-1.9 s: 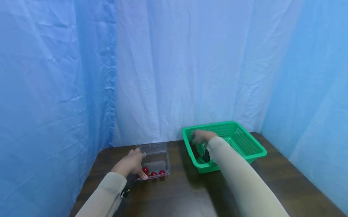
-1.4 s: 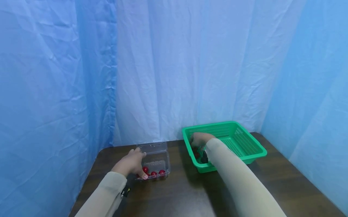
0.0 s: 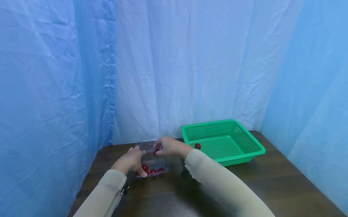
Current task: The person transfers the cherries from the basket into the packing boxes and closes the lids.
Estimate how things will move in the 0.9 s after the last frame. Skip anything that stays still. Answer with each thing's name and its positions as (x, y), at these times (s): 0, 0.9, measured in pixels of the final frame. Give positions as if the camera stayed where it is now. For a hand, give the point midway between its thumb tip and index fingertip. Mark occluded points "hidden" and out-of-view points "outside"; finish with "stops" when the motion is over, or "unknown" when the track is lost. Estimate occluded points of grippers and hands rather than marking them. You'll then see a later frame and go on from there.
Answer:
red cherry: (156, 153) (148, 166)
right hand: (154, 153) (147, 167)

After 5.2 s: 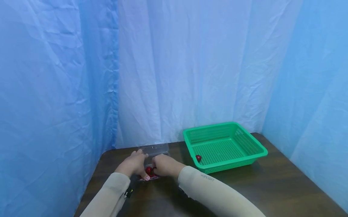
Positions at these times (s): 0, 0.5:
right hand: (153, 170) (156, 160)

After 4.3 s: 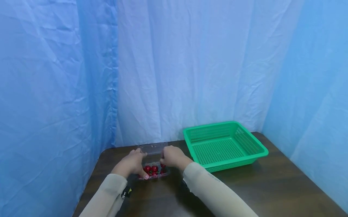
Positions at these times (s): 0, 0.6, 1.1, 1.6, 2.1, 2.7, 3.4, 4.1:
left hand: (147, 164) (140, 155) (133, 159) (134, 154) (134, 148) (133, 157) (134, 162) (133, 162)
right hand: (161, 162) (165, 148) (164, 153) (165, 150) (166, 150) (167, 150) (166, 156) (165, 158)

